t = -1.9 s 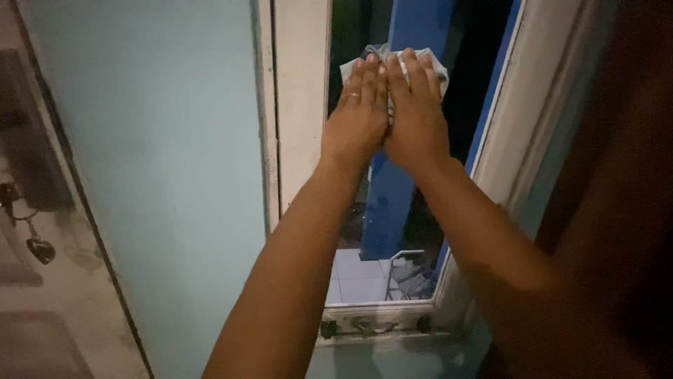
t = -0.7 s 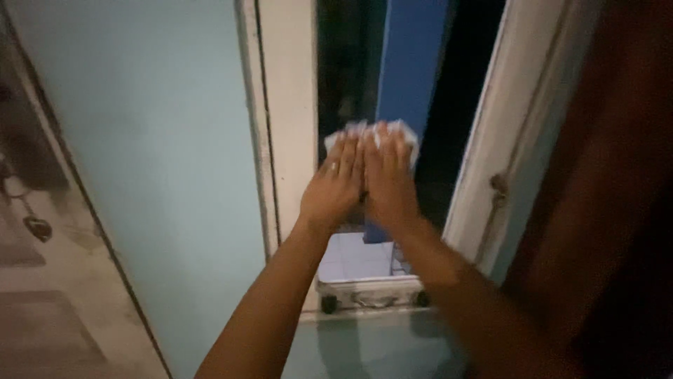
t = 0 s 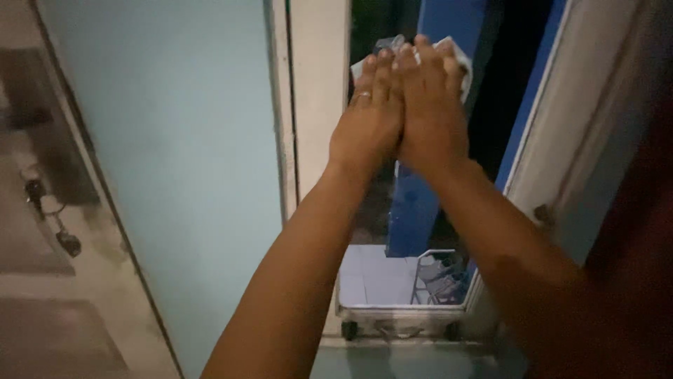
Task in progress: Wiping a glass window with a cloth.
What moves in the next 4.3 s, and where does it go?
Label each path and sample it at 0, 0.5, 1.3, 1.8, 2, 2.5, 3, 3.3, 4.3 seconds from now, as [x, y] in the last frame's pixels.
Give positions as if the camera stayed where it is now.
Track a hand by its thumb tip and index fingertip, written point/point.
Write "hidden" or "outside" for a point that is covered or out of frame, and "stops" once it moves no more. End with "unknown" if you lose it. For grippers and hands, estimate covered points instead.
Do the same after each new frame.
white cloth with blue trim: [412, 67] [412, 104] [398, 193] [409, 22] [410, 37] [399, 150] [462, 91] [463, 128] [494, 89]
left hand: [389, 103]/[392, 62] [390, 135]/[389, 99] [371, 227]/[377, 186] [377, 64]/[381, 12] [374, 92]/[380, 42] [381, 188]/[385, 149] [395, 150]/[414, 98] [410, 171]/[418, 123] [412, 158]/[407, 109]
right hand: [388, 112]/[403, 51] [400, 138]/[404, 88] [394, 220]/[390, 177] [384, 62]/outside [361, 91]/[386, 13] [383, 183]/[392, 136] [444, 136]/[449, 73] [441, 160]/[455, 103] [475, 118]/[504, 55]

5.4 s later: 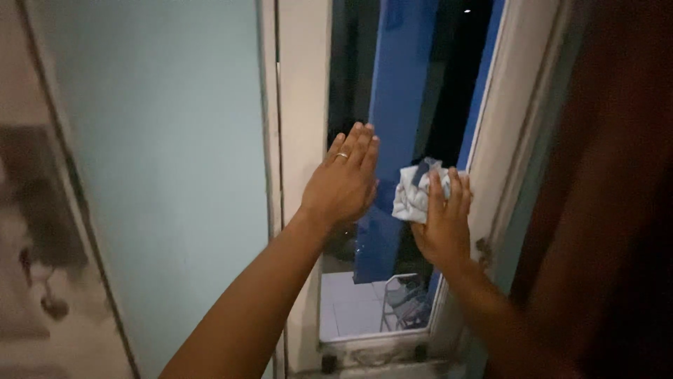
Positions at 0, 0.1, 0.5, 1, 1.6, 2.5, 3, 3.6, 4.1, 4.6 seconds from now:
white cloth with blue trim: [427, 193] [429, 171] [442, 88] outside outside outside outside outside outside outside
left hand: [373, 179]/[373, 137] [379, 164]/[377, 122] [398, 109]/[406, 62] [417, 43]/outside outside outside outside outside outside outside
right hand: [414, 218]/[434, 172] [416, 195]/[435, 148] [428, 127]/[450, 60] [430, 34]/outside outside outside outside outside outside outside

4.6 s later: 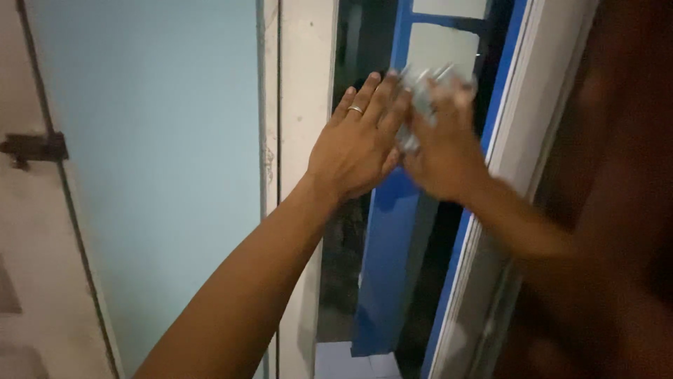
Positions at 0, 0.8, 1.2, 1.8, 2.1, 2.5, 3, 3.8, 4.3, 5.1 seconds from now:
white cloth with blue trim: [429, 102] [400, 35] [386, 2] outside outside [398, 56] [396, 38] [393, 9] outside [417, 11]
left hand: [400, 149]/[404, 91] [369, 124]/[365, 65] [378, 116]/[379, 56] [382, 3]/outside [372, 20]/outside [384, 75]/[387, 32] outside [391, 60]/[386, 13] outside [409, 54]/outside
right hand: [404, 156]/[404, 95] [465, 9]/[480, 13] [391, 18]/[392, 3] [411, 3]/outside [395, 19]/outside [395, 112]/[393, 48] [398, 19]/outside [376, 81]/[385, 17] [397, 12]/outside [417, 71]/outside

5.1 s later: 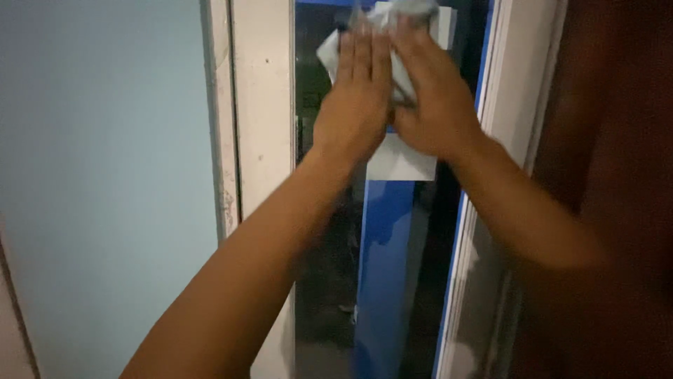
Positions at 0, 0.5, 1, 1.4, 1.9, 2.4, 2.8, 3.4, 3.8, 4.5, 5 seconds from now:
white cloth with blue trim: [381, 48] [426, 11] [429, 26] [430, 111] [440, 16] [429, 121] [443, 39] [438, 196] [412, 39] [370, 50] [369, 117]
left hand: [378, 90]/[376, 29] [430, 49]/outside [459, 46]/[477, 7] [435, 144]/[462, 100] [462, 42]/outside [429, 146]/[473, 107] [457, 55]/[466, 32] [439, 222]/[471, 195] [418, 57]/[449, 13] [378, 75]/[406, 22] [371, 153]/[403, 110]
right hand: [387, 106]/[393, 34] [456, 65]/outside [484, 72]/[476, 17] [465, 174]/[480, 105] [484, 58]/[517, 4] [503, 75]/[499, 39] [519, 67]/[511, 22] [510, 80]/[503, 40] [498, 81]/[491, 36] [455, 93]/[446, 50] [431, 126]/[426, 75]

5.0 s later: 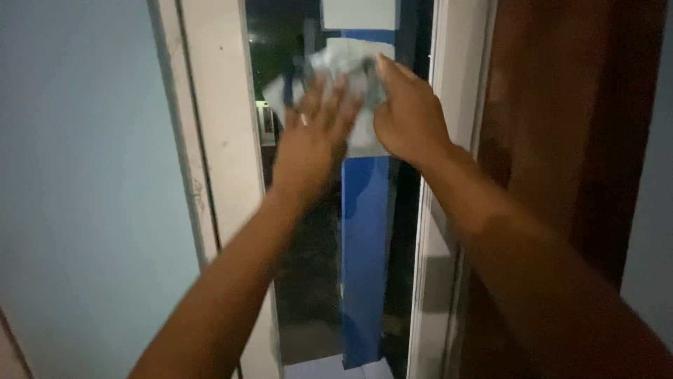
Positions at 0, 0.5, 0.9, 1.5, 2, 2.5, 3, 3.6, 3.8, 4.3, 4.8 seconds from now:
white cloth with blue trim: [328, 97] [333, 4] [316, 49] [335, 9] [311, 47] [315, 84] [308, 115] [314, 210] [311, 213] [319, 100] [332, 222]
left hand: [333, 132]/[359, 88] [312, 9]/outside [316, 73]/[340, 24] [314, 18]/outside [319, 73]/[337, 24] [320, 120]/[324, 64] [314, 155]/[310, 98] [308, 249]/[308, 196] [308, 251]/[308, 199] [305, 133]/[309, 85] [318, 254]/[323, 211]
right hand: [387, 103]/[379, 53] [374, 80]/[360, 4] [360, 105]/[357, 26] [343, 92]/[347, 12] [341, 115]/[348, 45] [337, 139]/[335, 68] [330, 169]/[323, 102] [328, 253]/[318, 204] [332, 257]/[313, 207] [334, 152]/[316, 92] [341, 259]/[327, 217]

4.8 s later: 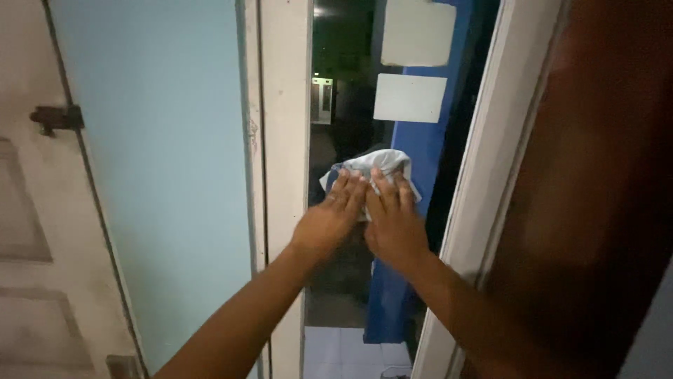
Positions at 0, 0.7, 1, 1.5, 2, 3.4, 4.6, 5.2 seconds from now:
white cloth with blue trim: [370, 183] [386, 82] [377, 128] [373, 152] [382, 74] [362, 63] [363, 174] outside
left hand: [353, 210]/[363, 171] [359, 111]/[366, 69] [349, 158]/[363, 119] [351, 187]/[358, 142] [361, 114]/[371, 61] [344, 94]/[349, 50] [351, 205]/[354, 168] [378, 17]/outside
right hand: [373, 218]/[366, 177] [384, 128]/[377, 73] [378, 171]/[373, 122] [378, 187]/[369, 143] [376, 122]/[382, 58] [355, 110]/[355, 49] [355, 211]/[362, 165] [381, 49]/outside

